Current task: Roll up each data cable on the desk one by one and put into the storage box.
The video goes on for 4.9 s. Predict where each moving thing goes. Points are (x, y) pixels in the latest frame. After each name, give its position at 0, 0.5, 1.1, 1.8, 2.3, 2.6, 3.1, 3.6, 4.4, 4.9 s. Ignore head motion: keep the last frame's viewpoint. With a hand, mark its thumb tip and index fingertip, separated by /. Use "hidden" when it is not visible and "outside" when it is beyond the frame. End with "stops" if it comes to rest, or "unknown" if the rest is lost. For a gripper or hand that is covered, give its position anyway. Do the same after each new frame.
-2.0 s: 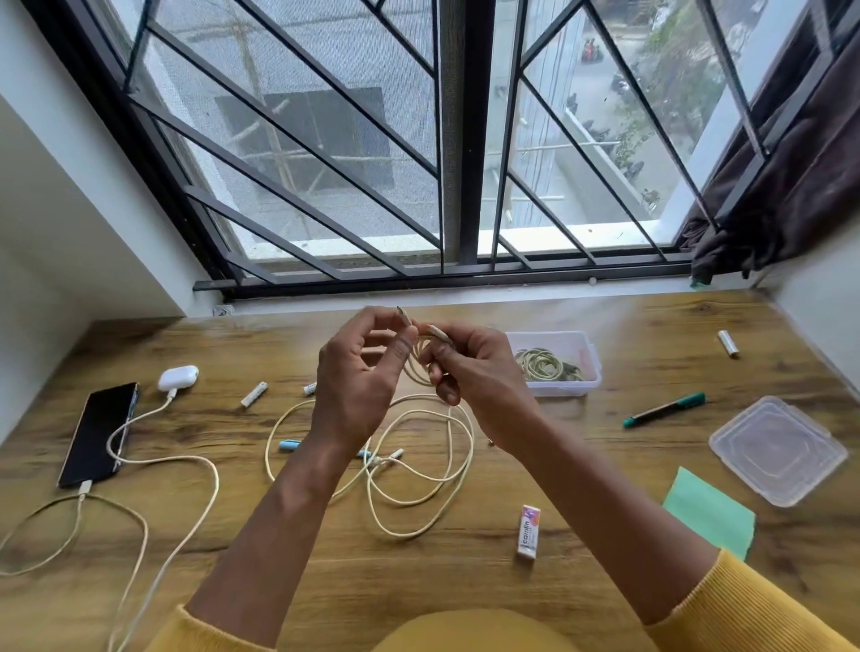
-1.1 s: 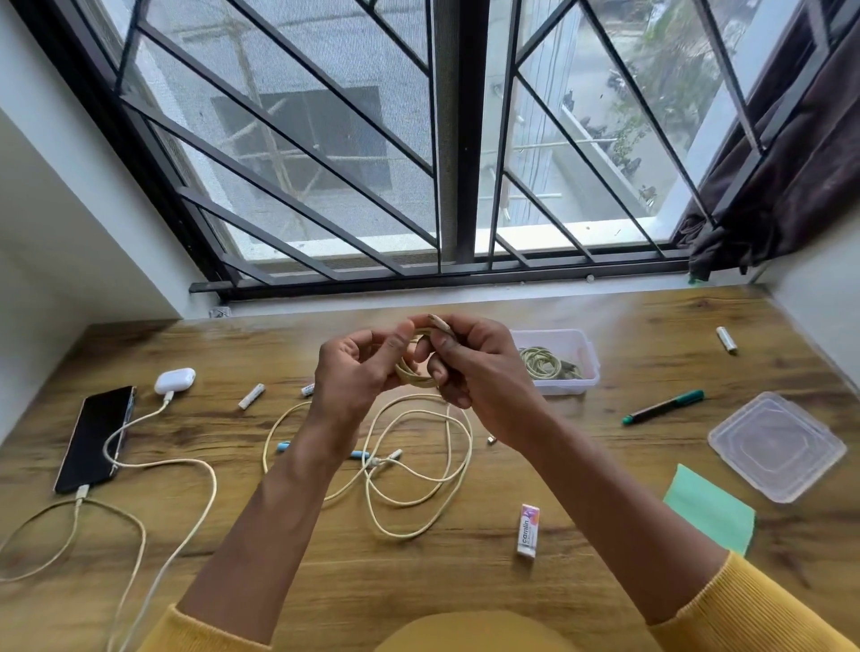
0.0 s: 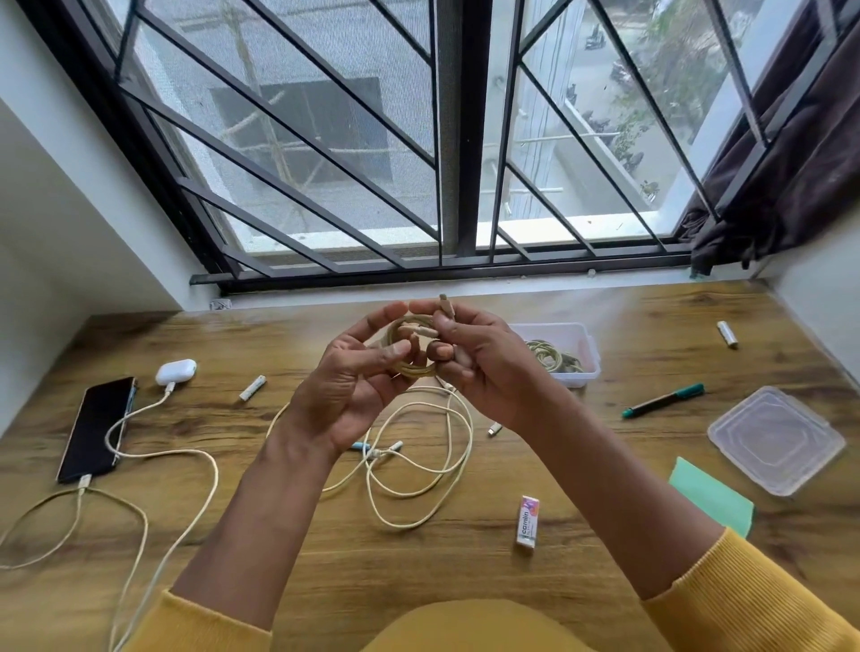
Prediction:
left hand: (411, 351)/(412, 311) (411, 335)/(409, 322) (392, 320)/(389, 311) (394, 317)/(388, 305) (402, 328)/(404, 327) (410, 323)/(411, 319) (399, 318)/(401, 300) (403, 332)/(404, 311) (400, 322)/(397, 316) (399, 313)/(416, 338)
right hand: (433, 322)/(408, 314) (443, 342)/(407, 325) (437, 349)/(416, 326) (417, 348)/(421, 340) (434, 338)/(435, 310) (444, 324)/(431, 308) (432, 338)/(428, 332) (438, 340)/(430, 332) (441, 333)/(430, 319) (446, 333)/(432, 314)

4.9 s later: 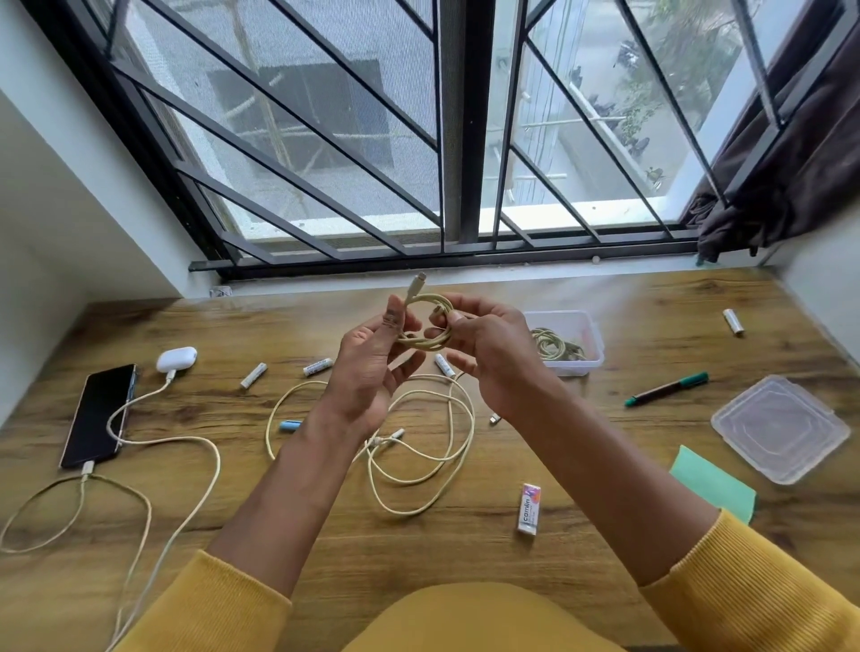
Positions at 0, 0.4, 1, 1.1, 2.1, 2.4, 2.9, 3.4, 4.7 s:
cream data cable: (427, 321) (438, 324) (463, 336) (471, 335) (552, 340) (550, 348) (548, 337) stops
left hand: (400, 301)/(418, 326) (423, 307)/(434, 323) (448, 316)/(434, 322) (461, 320)/(446, 324) (550, 318)/(535, 322) (552, 325)/(538, 324) (534, 317)/(524, 310) (404, 392)/(407, 381) (366, 369)/(379, 377)
right hand: (448, 320)/(434, 302) (461, 328)/(446, 307) (485, 329)/(474, 317) (494, 330)/(484, 321) (581, 316)/(577, 309) (579, 323)/(573, 335) (576, 327)/(567, 310) (466, 372)/(461, 364) (400, 393)/(407, 403)

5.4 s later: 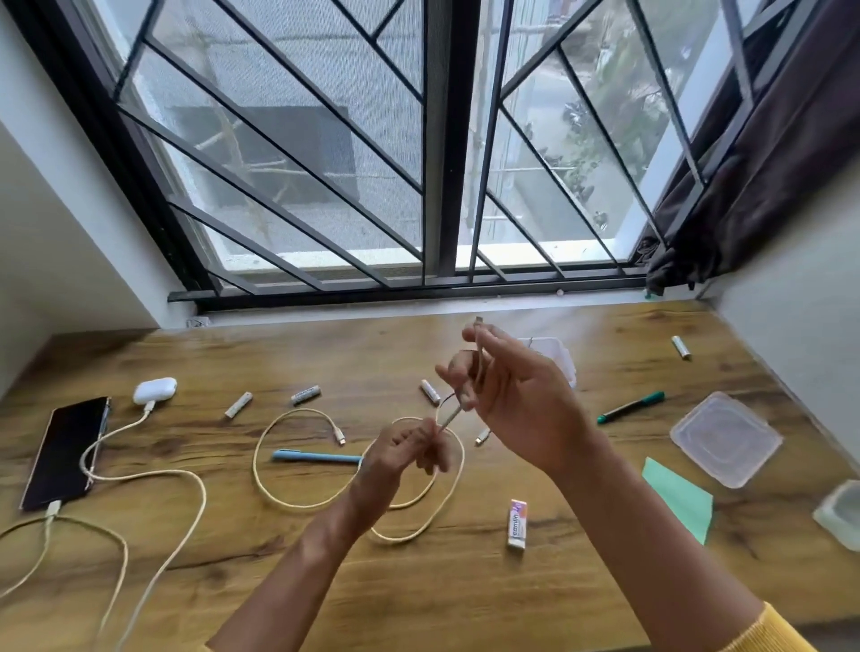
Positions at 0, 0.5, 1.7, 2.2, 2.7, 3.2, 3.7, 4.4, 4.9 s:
cream data cable: (447, 414) (437, 410) (424, 370) (449, 332) (444, 346) (435, 399) (461, 326) (452, 307) (455, 291)
left hand: (433, 414)/(447, 462) (434, 374)/(435, 399) (422, 335)/(421, 356) (438, 358)/(450, 373) (437, 340)/(440, 384) (444, 360)/(451, 378) (429, 344)/(437, 351) (419, 320)/(429, 338) (441, 333)/(444, 360)
right hand: (476, 337)/(461, 340) (443, 413)/(437, 441) (435, 375)/(421, 388) (466, 310)/(434, 291) (460, 326)/(413, 333) (439, 420)/(433, 440) (464, 337)/(453, 343) (444, 323)/(425, 323) (464, 286)/(417, 271)

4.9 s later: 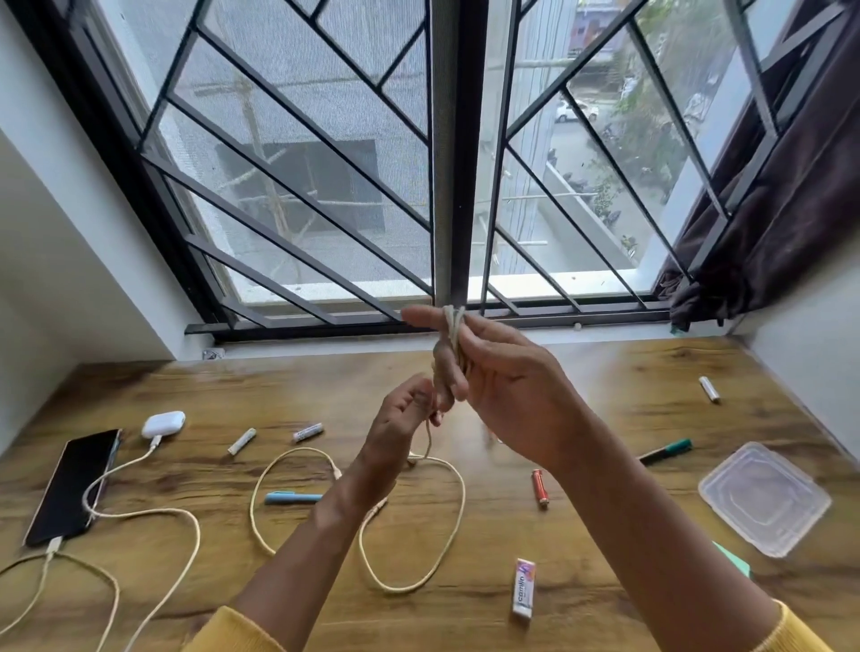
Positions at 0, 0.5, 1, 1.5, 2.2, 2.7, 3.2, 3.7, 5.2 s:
cream data cable: (453, 336) (441, 422) (464, 358) (456, 374) (436, 428) (443, 408) (423, 407) (424, 398) (409, 393)
left hand: (437, 379)/(441, 408) (449, 384)/(435, 407) (435, 385)/(450, 407) (443, 402)/(443, 429) (422, 415)/(423, 413) (431, 420)/(427, 414) (416, 407)/(420, 421) (405, 392)/(410, 407) (391, 383)/(403, 397)
right hand: (454, 336)/(407, 320) (444, 452)/(441, 464) (456, 360)/(438, 346) (469, 379)/(404, 377) (421, 443)/(417, 456) (429, 425)/(428, 443) (420, 417)/(415, 424) (441, 424)/(414, 395) (410, 447)/(401, 433)

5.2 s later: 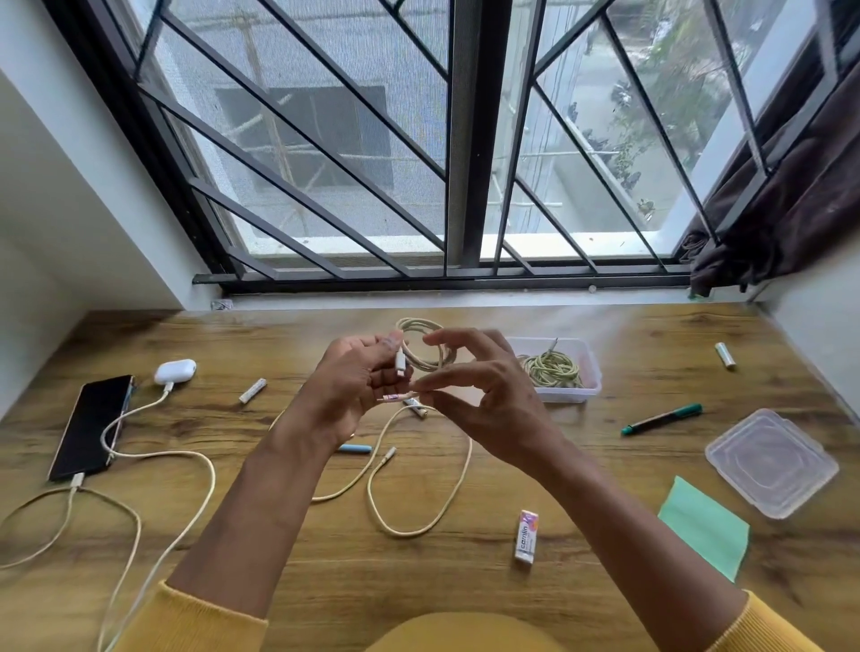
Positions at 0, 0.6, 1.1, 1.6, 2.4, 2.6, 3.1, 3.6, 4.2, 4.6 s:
cream data cable: (422, 345) (426, 352) (428, 354) (431, 351) (453, 374) (447, 366) (421, 357) (435, 361) (440, 352) (444, 352)
left hand: (403, 335)/(416, 350) (417, 337)/(413, 352) (415, 346)/(410, 355) (419, 351)/(420, 360) (442, 368)/(446, 382) (433, 368)/(437, 380) (411, 361)/(412, 369) (418, 359)/(418, 367) (404, 348)/(412, 341) (413, 363)/(412, 357)
right hand: (422, 399)/(414, 385) (434, 391)/(434, 386) (433, 385)/(443, 361) (453, 363)/(456, 358) (477, 377)/(481, 369) (472, 372)/(464, 363) (445, 363)/(435, 347) (441, 382)/(432, 349) (448, 383)/(437, 357) (451, 362)/(441, 336)

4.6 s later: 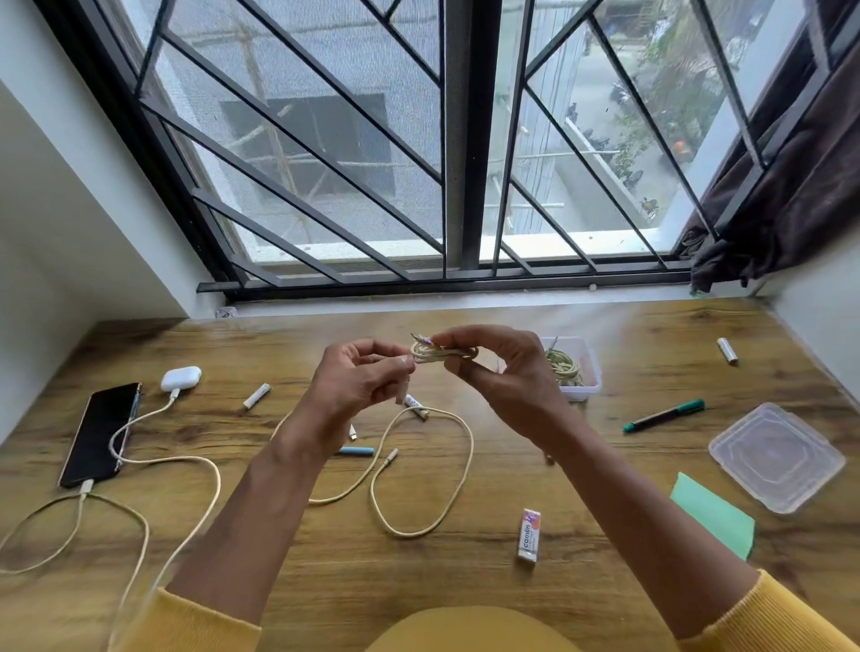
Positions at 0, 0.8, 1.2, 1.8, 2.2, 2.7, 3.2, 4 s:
cream data cable: (441, 352) (444, 355) (441, 368) (426, 369) (416, 345) (428, 338) (469, 361) (547, 354)
left hand: (411, 363)/(410, 358) (426, 366)/(418, 348) (425, 394)/(406, 361) (421, 360)/(417, 350) (411, 327)/(420, 331) (418, 320)/(429, 328) (465, 392)/(467, 359) (542, 370)/(533, 327)
right hand: (449, 362)/(438, 336) (466, 342)/(455, 328) (454, 354)/(445, 339) (443, 358)/(437, 343) (441, 353)/(439, 333) (459, 334)/(454, 325) (490, 363)/(488, 353) (569, 355)/(569, 339)

